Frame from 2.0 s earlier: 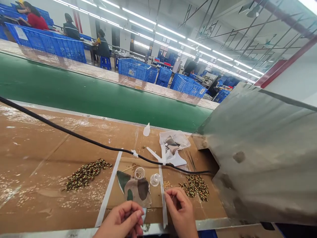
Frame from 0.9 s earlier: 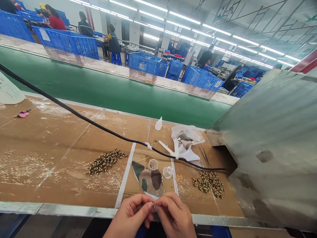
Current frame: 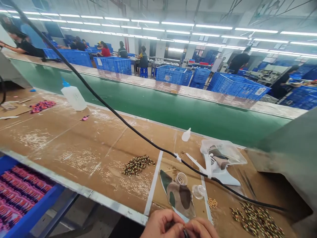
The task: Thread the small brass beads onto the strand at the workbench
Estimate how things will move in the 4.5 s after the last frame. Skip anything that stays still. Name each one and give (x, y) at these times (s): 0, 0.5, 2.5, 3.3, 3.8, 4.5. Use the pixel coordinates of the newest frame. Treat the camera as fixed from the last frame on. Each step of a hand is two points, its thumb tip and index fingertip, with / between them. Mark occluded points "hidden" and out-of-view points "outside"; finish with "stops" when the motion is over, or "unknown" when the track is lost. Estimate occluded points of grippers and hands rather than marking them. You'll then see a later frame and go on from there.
thin pin-like strand: hidden hidden (206, 209) (205, 191) (202, 189) (202, 189)
left hand: (191, 227)/(186, 233) (185, 226)/(186, 233) (138, 171)/(139, 174) (177, 202)/(177, 204) stops

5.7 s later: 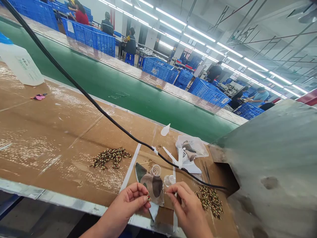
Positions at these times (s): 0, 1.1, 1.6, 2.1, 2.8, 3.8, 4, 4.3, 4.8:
thin pin-like strand: (164, 192) (151, 201) (149, 198) (150, 199) (150, 202) (151, 207) (153, 207) (183, 196) (183, 191)
dark brass bead: (149, 197) (148, 201) (147, 199) (148, 199) (148, 202) (149, 206) (152, 205) stops
left hand: (152, 197)/(148, 196) (151, 200)/(148, 200) (151, 197)/(147, 196) (151, 198)/(147, 198) (151, 200)/(147, 200) (152, 204)/(149, 204) (153, 207)/(152, 204) (154, 205)/(151, 203) (154, 203)/(153, 203)
right hand: (172, 193)/(168, 198) (156, 201)/(152, 207) (156, 207)/(148, 199) (155, 209)/(149, 200) (155, 204)/(151, 208) (155, 211)/(151, 209) (156, 209)/(152, 211) (186, 198)/(185, 202) (187, 192)/(184, 194)

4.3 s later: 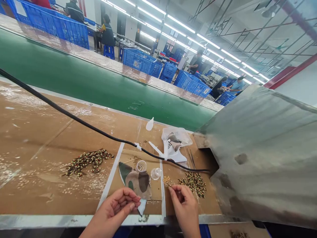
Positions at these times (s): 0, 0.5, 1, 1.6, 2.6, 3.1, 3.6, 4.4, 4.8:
thin pin-like strand: (169, 186) (169, 182) (166, 183) (138, 201) hidden hidden (151, 190) (159, 176) (158, 174)
left hand: (137, 204)/(135, 201) (137, 201)/(137, 202) (137, 203)/(137, 204) (140, 200)/(141, 206) (137, 206)/(140, 215) (139, 206)/(141, 211) (95, 171)/(97, 171) (95, 173)/(98, 174) (91, 173)/(92, 171)
right hand: (171, 188)/(172, 192) (172, 183)/(170, 184) (169, 183)/(167, 187) (142, 204)/(138, 205) (145, 209)/(141, 212) unknown

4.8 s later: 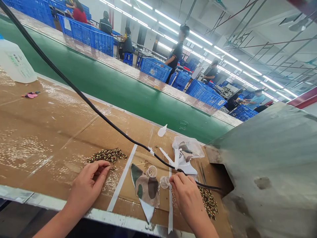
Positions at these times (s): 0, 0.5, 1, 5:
dark brass bead: (111, 167) (110, 166) (135, 190) hidden
left hand: (109, 168)/(109, 166) (108, 169)/(109, 164) (136, 191)/(137, 188) unknown

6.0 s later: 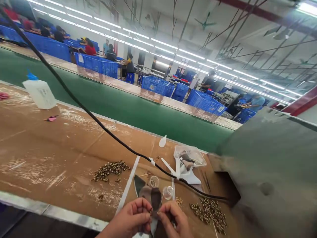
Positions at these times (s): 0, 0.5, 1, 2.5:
right hand: (159, 212)/(158, 218) (158, 214)/(157, 219) (158, 217)/(155, 223) (157, 222)/(154, 221)

